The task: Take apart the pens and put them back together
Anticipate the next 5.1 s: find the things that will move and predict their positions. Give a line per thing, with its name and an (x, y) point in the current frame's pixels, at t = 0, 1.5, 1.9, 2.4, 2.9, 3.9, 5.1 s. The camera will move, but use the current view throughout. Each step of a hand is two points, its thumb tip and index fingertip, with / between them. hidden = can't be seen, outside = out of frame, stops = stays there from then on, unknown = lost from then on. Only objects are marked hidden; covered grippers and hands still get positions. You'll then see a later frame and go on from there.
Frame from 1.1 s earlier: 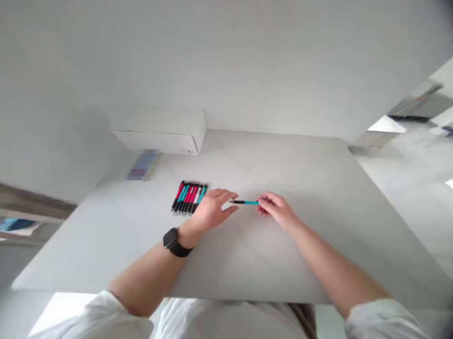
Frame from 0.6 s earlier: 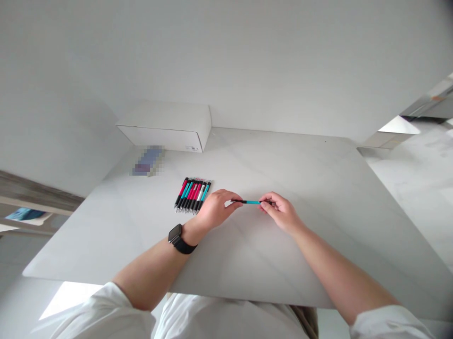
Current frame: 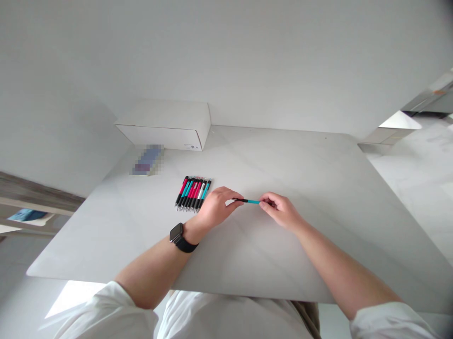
teal pen barrel: (255, 202) (255, 198) (255, 196) (254, 199) (254, 200) (268, 192) (278, 189)
black pen grip: (241, 201) (240, 196) (239, 195) (239, 200) (238, 200) (231, 200) (230, 200)
left hand: (243, 202)/(244, 199) (240, 198)/(241, 195) (240, 197)/(241, 194) (243, 203)/(245, 199) (242, 202)/(243, 201) (232, 201)/(232, 202) (232, 201)/(233, 202)
right hand: (261, 204)/(260, 204) (267, 197)/(264, 200) (267, 198)/(265, 196) (265, 200)/(264, 198) (263, 200)/(263, 200) (277, 189)/(273, 189) (287, 184)/(286, 185)

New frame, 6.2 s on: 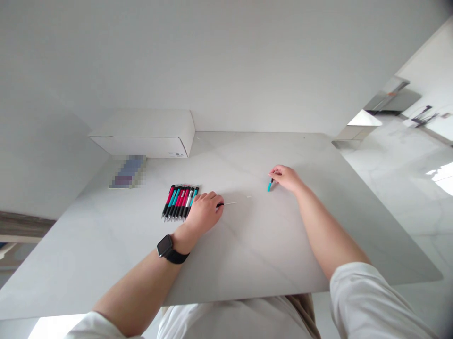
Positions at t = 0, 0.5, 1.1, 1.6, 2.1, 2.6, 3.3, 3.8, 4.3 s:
white ink refill: (231, 202) (231, 202) (231, 203) (231, 202) (231, 202) (231, 202) (236, 197) (238, 193) (240, 189)
left hand: (221, 206)/(222, 206) (221, 205)/(222, 205) (221, 205)/(222, 206) (221, 205)/(222, 205) (221, 206)/(222, 205) (221, 206)/(222, 205) (225, 204)/(227, 204) stops
right hand: (268, 175)/(271, 175) (270, 180)/(272, 177) (269, 181)/(269, 179) (252, 195)/(250, 196) (267, 182)/(264, 180) (265, 184)/(260, 185) (245, 197)/(242, 191) (244, 190)/(244, 189) (251, 183)/(251, 182)

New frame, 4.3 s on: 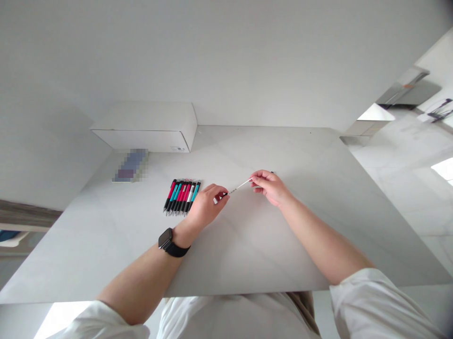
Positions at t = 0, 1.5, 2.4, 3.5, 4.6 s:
black pen grip: (223, 195) (223, 198) (220, 193) (221, 194) (235, 199)
white ink refill: (241, 185) (264, 178) (258, 182) stops
small metal spring: hidden (230, 195) (230, 189) hidden (243, 178)
silver pen tip: hidden hidden hidden (216, 201) (230, 198)
left hand: (227, 196)/(228, 196) (227, 198)/(228, 199) (227, 193)/(227, 194) (225, 196)/(228, 179) (230, 198)/(232, 198)
right hand: (253, 178)/(253, 178) (264, 167)/(264, 164) (236, 190)/(234, 188) (248, 179)/(250, 178) (240, 196)/(242, 207)

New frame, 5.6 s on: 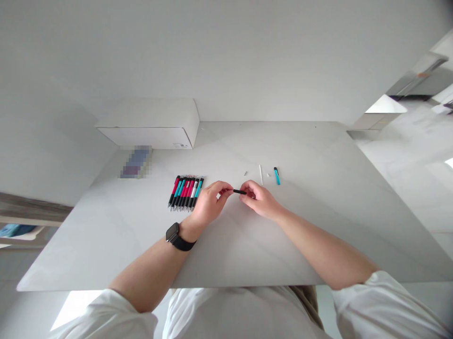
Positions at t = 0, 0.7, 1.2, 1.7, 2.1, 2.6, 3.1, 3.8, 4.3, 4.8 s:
black pen grip: (239, 191) (239, 191) (258, 169) (236, 176) stops
silver pen tip: (231, 190) (232, 190) (227, 187) (223, 184) (220, 182) hidden hidden (225, 177) (225, 177) hidden
left hand: (231, 191)/(232, 190) (231, 191)/(232, 191) (222, 183)/(226, 180) (220, 182)/(223, 182) (223, 183)/(227, 177) (226, 181)/(225, 176) (227, 176)/(225, 175) (235, 203)/(240, 203) (222, 182)/(225, 173) (223, 185)/(226, 182)
right hand: (240, 196)/(241, 194) (241, 196)/(241, 191) (260, 172)/(255, 170) (240, 173)/(235, 176) (245, 172)/(236, 173) (251, 207)/(244, 209) (252, 206)/(246, 207) (252, 204)/(247, 205) (252, 202)/(247, 204) (245, 174)/(237, 175)

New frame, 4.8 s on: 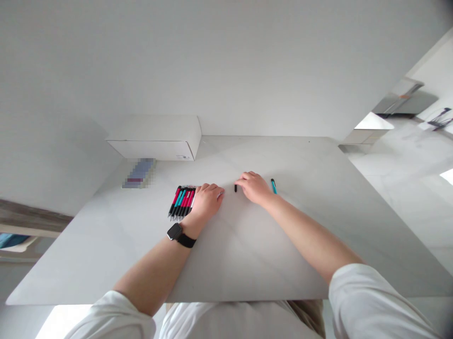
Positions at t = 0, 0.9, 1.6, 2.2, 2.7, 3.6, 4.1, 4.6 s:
black pen grip: (236, 187) (247, 198) (240, 202) (239, 204) stops
left hand: (223, 195)/(225, 192) (229, 201)/(231, 199) (232, 204)/(232, 203) stops
right hand: (244, 185)/(236, 186) (251, 202)/(247, 199) (247, 204)/(244, 202) (247, 207)/(243, 204) stops

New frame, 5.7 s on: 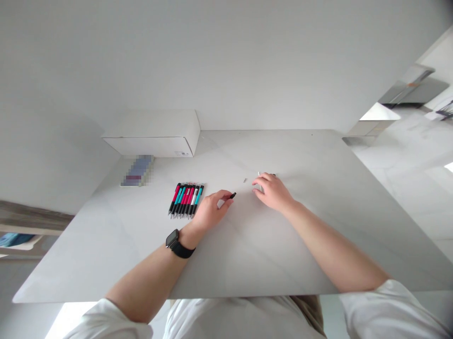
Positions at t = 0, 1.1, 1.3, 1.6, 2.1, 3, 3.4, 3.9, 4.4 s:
white ink refill: (257, 178) (257, 178) (257, 178) (257, 178) (257, 178) (246, 176) (267, 175) (264, 188) (257, 192)
small metal spring: (245, 180) (234, 188) (235, 189) (234, 189) hidden hidden hidden hidden hidden
right hand: (255, 188)/(252, 185) (240, 187)/(236, 189) (239, 189)/(234, 191) (237, 191)/(234, 187) (261, 176)/(262, 175) (254, 184)/(251, 182) (265, 179)/(264, 180) (254, 192)/(253, 192) (250, 196)/(249, 196)

